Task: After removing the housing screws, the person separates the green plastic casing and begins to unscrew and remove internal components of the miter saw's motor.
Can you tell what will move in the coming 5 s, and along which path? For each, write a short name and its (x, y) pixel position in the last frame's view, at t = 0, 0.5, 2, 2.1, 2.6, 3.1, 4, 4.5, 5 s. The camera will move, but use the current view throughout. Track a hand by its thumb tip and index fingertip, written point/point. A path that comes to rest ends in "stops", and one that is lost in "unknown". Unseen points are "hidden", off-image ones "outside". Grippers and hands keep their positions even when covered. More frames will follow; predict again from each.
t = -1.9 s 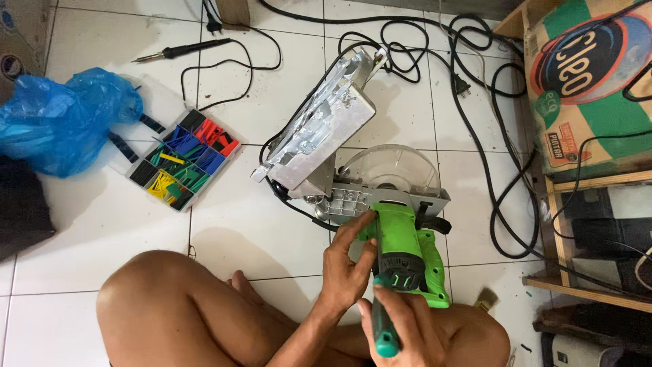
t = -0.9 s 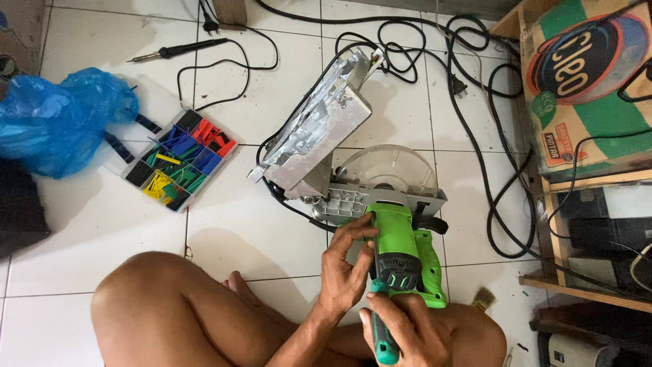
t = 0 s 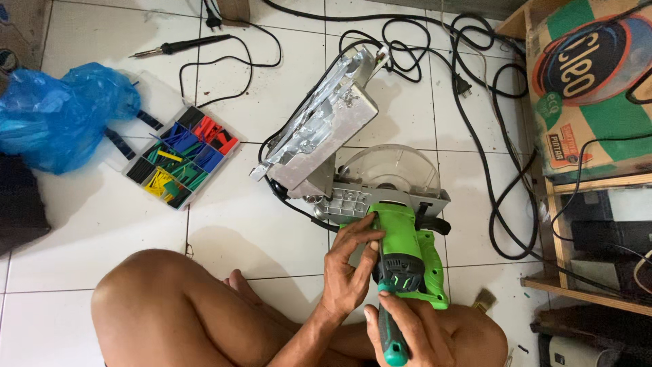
green and black screwdriver: (387, 291) (385, 288) (398, 304) (395, 301) (391, 287) (379, 257) (393, 284) stops
left hand: (374, 244)/(384, 235) (374, 248)/(383, 235) (420, 351)/(388, 265) outside/(389, 293) (377, 326)/(379, 314) (386, 327)/(402, 296) (391, 295)/(389, 292) (414, 298)/(391, 289) (414, 303)/(395, 288)
right hand: (368, 306)/(383, 296) (355, 298)/(393, 293) (437, 312)/(516, 280) (483, 329)/(550, 282) (407, 335)/(404, 330) (372, 361)/(372, 331) (378, 328)/(402, 312) (374, 334)/(402, 328) (378, 341)/(397, 330)

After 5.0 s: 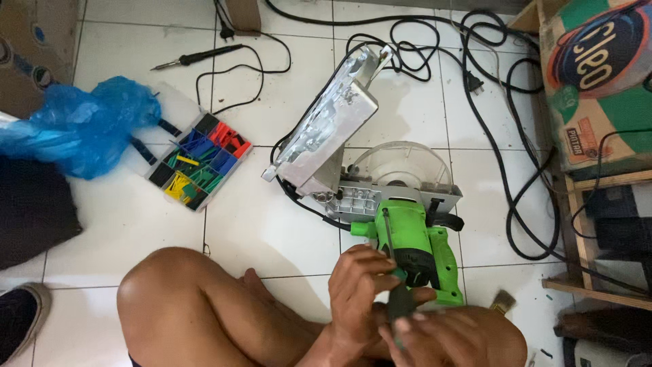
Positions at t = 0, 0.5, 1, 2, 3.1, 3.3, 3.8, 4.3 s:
green and black screwdriver: (397, 278) (399, 287) (403, 290) (394, 280) (396, 309) (397, 283) (380, 341) (394, 341)
green and silver miter saw: (370, 190) (370, 190) (370, 190) (370, 190) (382, 189) (383, 188) (374, 188) (374, 188)
left hand: (415, 293)/(397, 279) (401, 300)/(407, 275) (402, 284)/(408, 269) (425, 281)/(393, 265) (383, 219)/(394, 214) (386, 220)/(393, 215) (389, 213)/(383, 221) (385, 209)/(375, 220)
right hand: (384, 334)/(401, 322) (391, 342)/(391, 330) (401, 344)/(406, 329) (405, 351)/(402, 319) (383, 327)/(397, 315) (380, 336)/(390, 324) outside/(382, 351) outside

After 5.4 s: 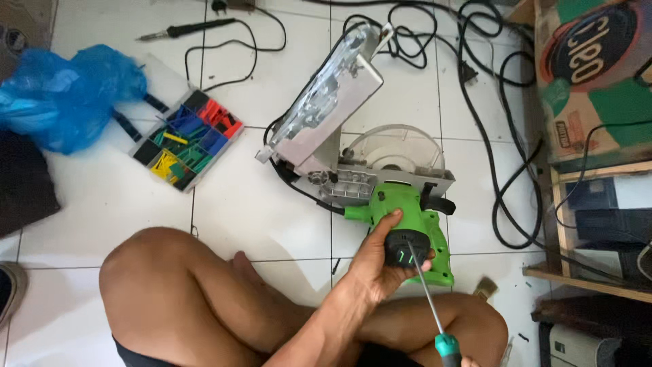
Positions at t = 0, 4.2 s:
green and black screwdriver: (445, 342) (486, 291)
green and silver miter saw: (363, 173) (349, 134)
left hand: (401, 206)/(414, 233) (400, 272)/(393, 235)
right hand: (435, 351)/(451, 346) (529, 335)/(531, 323)

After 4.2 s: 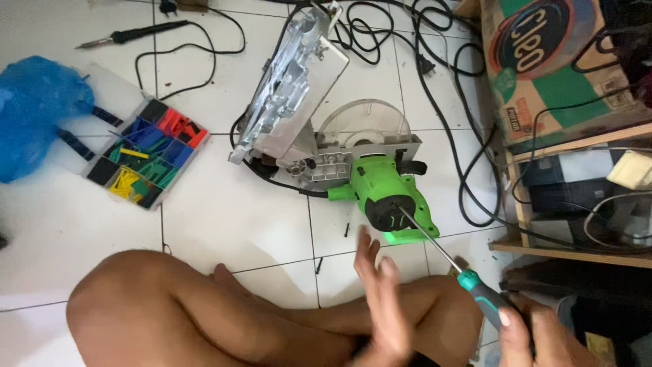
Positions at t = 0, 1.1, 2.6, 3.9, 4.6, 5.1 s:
green and black screwdriver: (468, 279) (474, 236) (485, 232) (483, 238) stops
left hand: (389, 270)/(378, 235) (501, 231)/(499, 247) (495, 254)/(506, 229) (500, 252)/(509, 238) (491, 258)/(499, 223) (495, 264)/(504, 222)
right hand: (509, 315)/(509, 303) (502, 299)/(483, 265) (533, 276)/(561, 299) (507, 281)/(526, 256) (516, 289)/(534, 259) (506, 301)/(542, 262)

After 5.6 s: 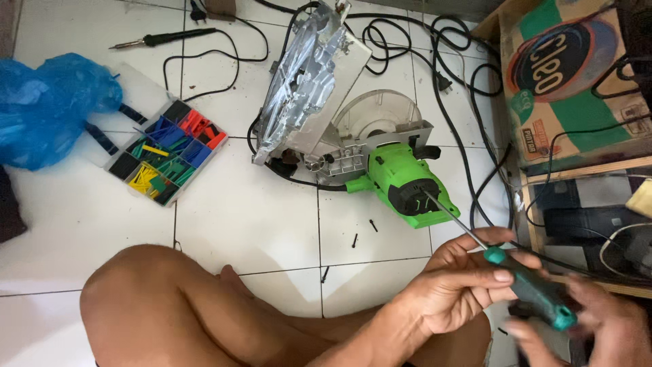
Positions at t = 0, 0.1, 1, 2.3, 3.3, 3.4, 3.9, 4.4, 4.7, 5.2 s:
green and black screwdriver: (495, 256) (498, 259) (503, 260) (497, 283) (496, 281) (497, 280) (505, 280) (503, 282) (501, 280) (497, 275)
green and silver miter saw: (354, 150) (354, 150) (365, 149) (390, 153) (391, 155) (391, 155) (391, 155) (391, 155) (391, 155) (379, 154)
long black screw: (354, 241) (354, 241) (354, 241) (354, 241) hidden hidden (378, 247) stops
long black screw: (373, 225) (373, 225) (373, 225) (373, 225) (373, 225) (374, 225) (384, 248) stops
left hand: (506, 280)/(513, 242) (506, 277)/(515, 238) (431, 215)/(423, 192) (434, 185)/(429, 196) (370, 242)/(371, 229) (370, 241)/(372, 220) (381, 255)/(385, 239) (390, 256)/(388, 235) (391, 254)/(388, 234) (394, 187)/(405, 190)
right hand: (511, 317)/(532, 272) (538, 306)/(548, 281) (529, 297)/(504, 296) (516, 321)/(505, 305) (514, 314)/(507, 299) (515, 313)/(510, 297) (528, 309)/(519, 294) (523, 311)/(518, 296) (522, 307)/(515, 294) (577, 341)/(509, 318)

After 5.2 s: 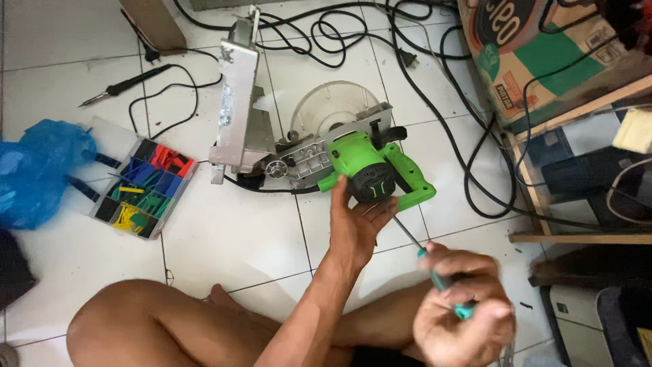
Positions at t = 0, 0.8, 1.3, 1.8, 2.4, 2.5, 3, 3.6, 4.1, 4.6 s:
green and black screwdriver: (425, 255) (416, 252) (420, 249) (399, 239) (432, 267) (430, 254) (418, 263) (440, 267) (447, 260) (444, 260)
left hand: (343, 179)/(366, 178) (362, 157)/(372, 167) (351, 170)/(307, 175) (510, 317)/(535, 184) (462, 304)/(462, 261) (449, 288)/(439, 241) (419, 241)/(425, 244) (434, 257)/(453, 261) (439, 273)/(451, 248) (437, 265)/(453, 250)
right hand: (506, 315)/(446, 299) (480, 300)/(439, 290) (538, 303)/(460, 307) outside/(601, 313) (499, 300)/(497, 283) (474, 288)/(500, 294) (432, 298)/(421, 307) (473, 317)/(474, 289) (488, 312)/(483, 304) (461, 309)/(484, 281)

